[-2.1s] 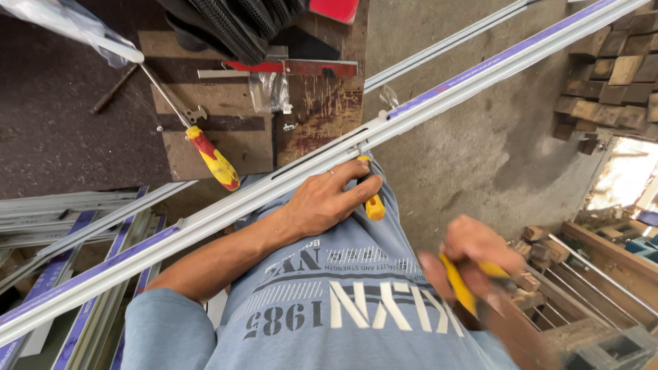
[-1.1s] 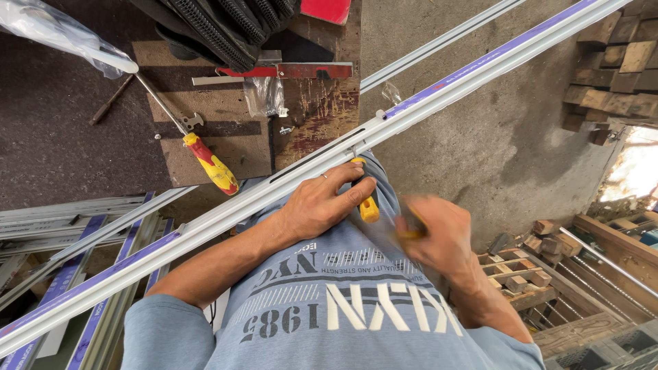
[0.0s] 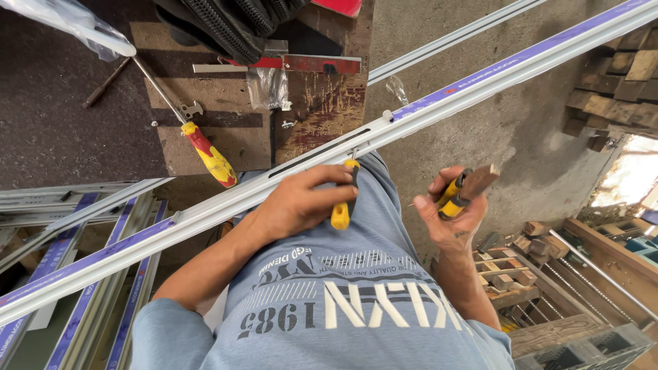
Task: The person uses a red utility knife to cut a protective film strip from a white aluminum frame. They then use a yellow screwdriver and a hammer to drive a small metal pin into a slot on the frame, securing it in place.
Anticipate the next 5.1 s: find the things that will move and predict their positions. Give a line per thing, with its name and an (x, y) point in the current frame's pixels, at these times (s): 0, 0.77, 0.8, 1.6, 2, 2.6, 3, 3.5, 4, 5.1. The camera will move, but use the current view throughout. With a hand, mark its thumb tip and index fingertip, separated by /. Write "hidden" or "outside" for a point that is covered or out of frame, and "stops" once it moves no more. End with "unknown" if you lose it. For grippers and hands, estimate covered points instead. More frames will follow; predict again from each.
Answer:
yellow and black screwdriver: (345, 195) (320, 159) (320, 157) (342, 159) (326, 137) (329, 152) (335, 151) (343, 156) (347, 167) (379, 199)
rusty pliers with yellow handles: (465, 189) (455, 151) (454, 148) (489, 198) (604, 182) (546, 123) (494, 125) (382, 155) (570, 110) (503, 186)
left hand: (334, 208)/(354, 193) (325, 179)/(329, 141) (325, 178)/(329, 140) (339, 179)/(346, 144) (334, 165)/(335, 128) (335, 170)/(332, 135) (341, 169)/(338, 136) (346, 171)/(348, 138) (338, 173)/(337, 141) (364, 214)/(392, 199)
right hand: (418, 199)/(443, 176) (410, 172)/(430, 138) (411, 173)/(430, 138) (430, 203)/(434, 152) (491, 180)/(550, 141) (466, 157)/(504, 114) (434, 159)/(460, 121) (431, 175)/(422, 132) (488, 154)/(548, 108) (444, 198)/(474, 170)

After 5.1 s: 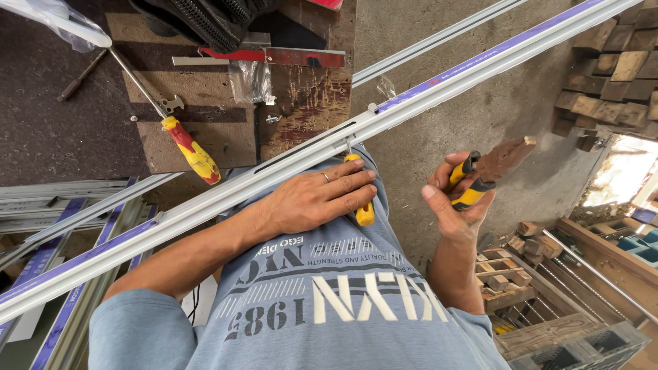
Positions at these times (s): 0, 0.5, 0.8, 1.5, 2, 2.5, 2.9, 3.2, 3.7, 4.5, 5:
yellow and black screwdriver: (359, 189) (368, 180) (368, 177) (364, 176) (356, 217) (323, 151) (316, 143) (321, 144) (317, 151) (349, 173) (355, 168)
rusty pliers with yellow handles: (483, 174) (529, 312) (525, 295) (533, 277) (536, 189) (518, 172) (497, 157) (448, 151) (487, 173) (529, 172) (392, 186)
left hand: (343, 206)/(371, 189) (354, 193)/(379, 174) (352, 189)/(379, 168) (342, 193)/(371, 174) (336, 234)/(359, 217) (323, 169)/(332, 131) (317, 162)/(324, 123) (322, 162)/(330, 126) (318, 166)/(324, 133) (327, 180)/(354, 157) (341, 179)/(362, 156)
right hand: (425, 188)/(453, 158) (450, 263)/(488, 246) (429, 231)/(461, 234) (444, 232)/(491, 229) (463, 194)/(494, 176) (443, 185)/(479, 155) (421, 174)/(458, 141) (414, 170)/(443, 128) (448, 181)/(473, 135) (446, 185)/(486, 156) (421, 205)/(432, 184)

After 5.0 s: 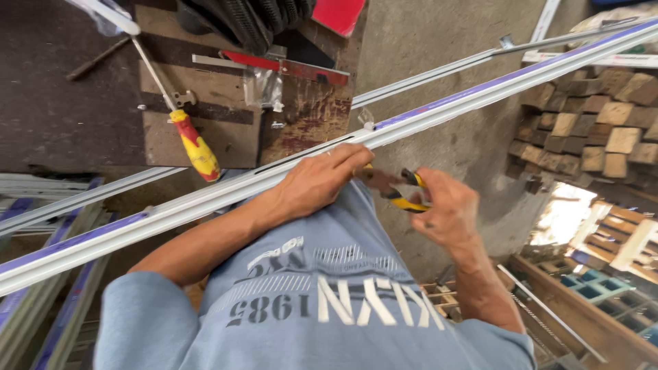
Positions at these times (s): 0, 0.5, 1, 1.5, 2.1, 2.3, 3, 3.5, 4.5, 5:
yellow and black screwdriver: (364, 168) (330, 146) (344, 144) (366, 140) (339, 128) (346, 126) (351, 119) (325, 159) (364, 205) (362, 204)
rusty pliers with yellow handles: (396, 187) (547, 169) (505, 150) (410, 154) (531, 123) (520, 118) (522, 91) (527, 130) (432, 204) (450, 267)
left hand: (349, 177)/(372, 156) (331, 161)/(339, 124) (335, 157)/(348, 120) (343, 152)/(360, 119) (325, 139)/(333, 95) (330, 137)/(341, 94) (339, 126)/(347, 85) (333, 169)/(337, 130) (381, 232)/(406, 226) (377, 225)/(403, 221)
right hand: (420, 206)/(434, 185) (468, 182)/(501, 157) (426, 164)/(455, 136) (432, 170)/(429, 129) (445, 152)/(475, 116) (433, 146)/(459, 109) (469, 104)/(471, 53) (471, 146)/(495, 125) (410, 211)/(433, 201) (426, 252)/(453, 245)

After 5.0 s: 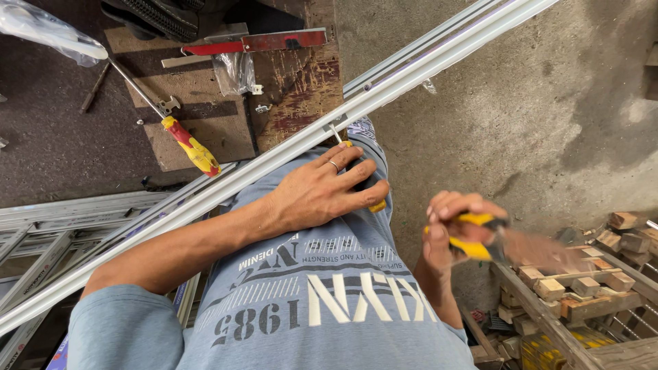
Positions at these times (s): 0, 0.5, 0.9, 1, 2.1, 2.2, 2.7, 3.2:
yellow and black screwdriver: (362, 175) (336, 194) (115, 109) (95, 90) (112, 108) stops
rusty pliers with yellow handles: (496, 238) (490, 183) (279, 88) (241, 65) (235, 72) stops
white aluminum frame with purple film: (317, 132) (317, 132) (317, 132) (317, 132) (317, 139) (317, 140) (314, 145) (314, 144)
left hand: (356, 198)/(385, 189) (319, 216)/(343, 196) (101, 130)/(100, 86) (90, 129)/(69, 81) (333, 125)/(337, 102) (332, 126)/(337, 104) (328, 124)/(332, 124) (330, 124)/(334, 122)
right hand: (430, 223)/(465, 210) (422, 179)/(460, 162) (279, 123)/(256, 58) (259, 107)/(234, 46) (339, 141)/(341, 127) (339, 141)/(340, 130) (333, 142)/(336, 134) (331, 144)/(331, 135)

